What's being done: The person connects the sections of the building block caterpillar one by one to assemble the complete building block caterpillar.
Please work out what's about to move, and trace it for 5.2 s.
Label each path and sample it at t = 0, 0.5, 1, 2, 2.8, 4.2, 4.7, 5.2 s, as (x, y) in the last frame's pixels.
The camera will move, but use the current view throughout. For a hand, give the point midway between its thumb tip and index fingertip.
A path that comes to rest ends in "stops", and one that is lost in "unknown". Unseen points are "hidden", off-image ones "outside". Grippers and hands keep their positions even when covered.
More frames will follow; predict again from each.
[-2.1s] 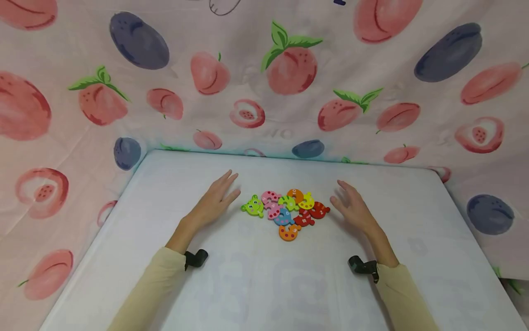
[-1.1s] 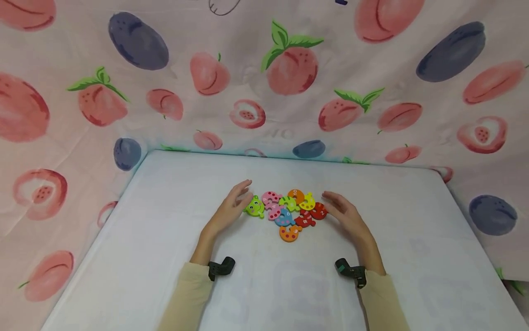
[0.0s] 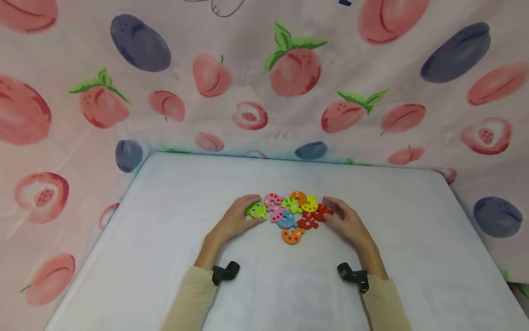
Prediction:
green caterpillar head block: (257, 210) (257, 210) (257, 210) (257, 209) (248, 210) (234, 203) stops
red caterpillar segment: (322, 212) (322, 212) (322, 213) (323, 211) (323, 210) (260, 208) (246, 210) (246, 211)
left hand: (264, 209) (264, 209) (262, 208) (262, 208) (253, 207) (235, 198) stops
right hand: (323, 206) (320, 210) (320, 213) (320, 211) (320, 209) (258, 207) (245, 209) (244, 209)

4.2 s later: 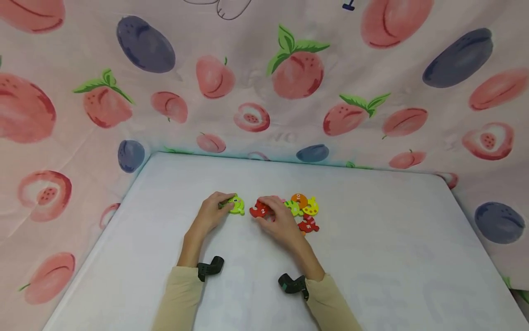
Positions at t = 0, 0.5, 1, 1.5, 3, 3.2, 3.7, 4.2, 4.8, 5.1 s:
red caterpillar segment: (261, 210) (247, 212) stops
right hand: (259, 208) (246, 210) (245, 211) (245, 210) (247, 211) (246, 210) (246, 210) (249, 211) (264, 210) (269, 212)

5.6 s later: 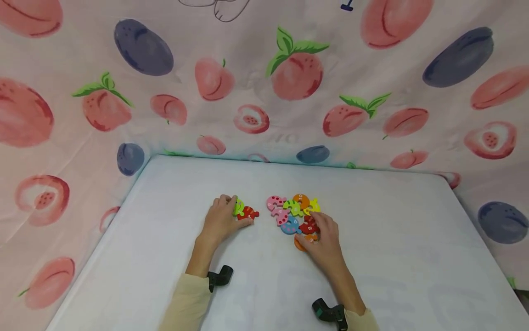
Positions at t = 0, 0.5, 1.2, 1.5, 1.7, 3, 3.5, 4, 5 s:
orange caterpillar segment: (304, 242) (304, 241) (299, 245) (296, 247) (296, 248) (288, 243) (256, 222) (250, 210) (249, 211)
right hand: (303, 224) (305, 235) (297, 250) (294, 255) (293, 257) (287, 246) (257, 219) (250, 210) (250, 210)

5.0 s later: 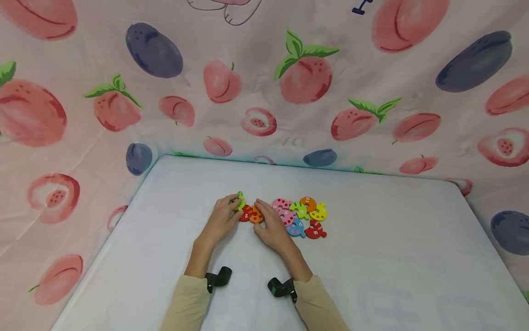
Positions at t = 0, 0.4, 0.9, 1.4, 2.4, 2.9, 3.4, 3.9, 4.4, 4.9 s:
pink caterpillar segment: (288, 217) (288, 217) (288, 217) (288, 217) (285, 219) (285, 219) (279, 224) stops
blue caterpillar segment: (296, 227) (296, 227) (296, 227) (296, 227) (292, 231) (291, 231) (290, 234) stops
right hand: (255, 212) (256, 212) (259, 210) (288, 217) (283, 225) (284, 225) (278, 231) stops

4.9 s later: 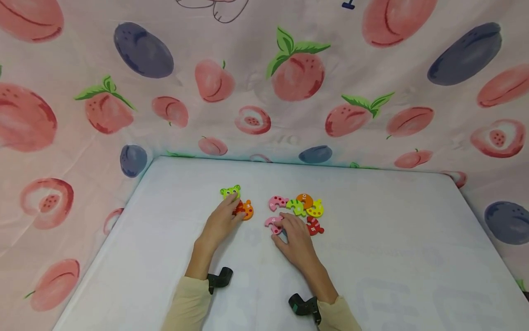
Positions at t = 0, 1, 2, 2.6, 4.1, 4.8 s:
pink caterpillar segment: (274, 224) (274, 226) (276, 219) (273, 220) (251, 200) (251, 200)
right hand: (274, 231) (274, 228) (276, 222) (272, 223) (251, 201) (254, 201)

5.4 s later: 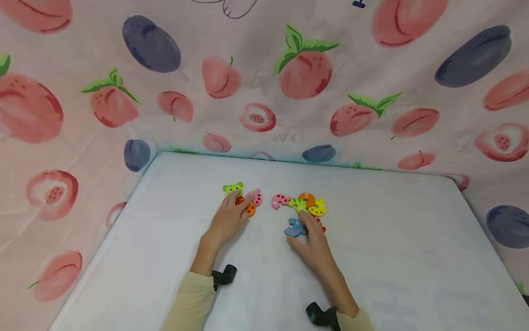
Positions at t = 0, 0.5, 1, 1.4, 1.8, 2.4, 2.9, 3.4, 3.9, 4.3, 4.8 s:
right hand: (294, 224) (291, 230) (291, 230) (289, 231) (290, 232) (290, 232) (297, 213) (296, 207) stops

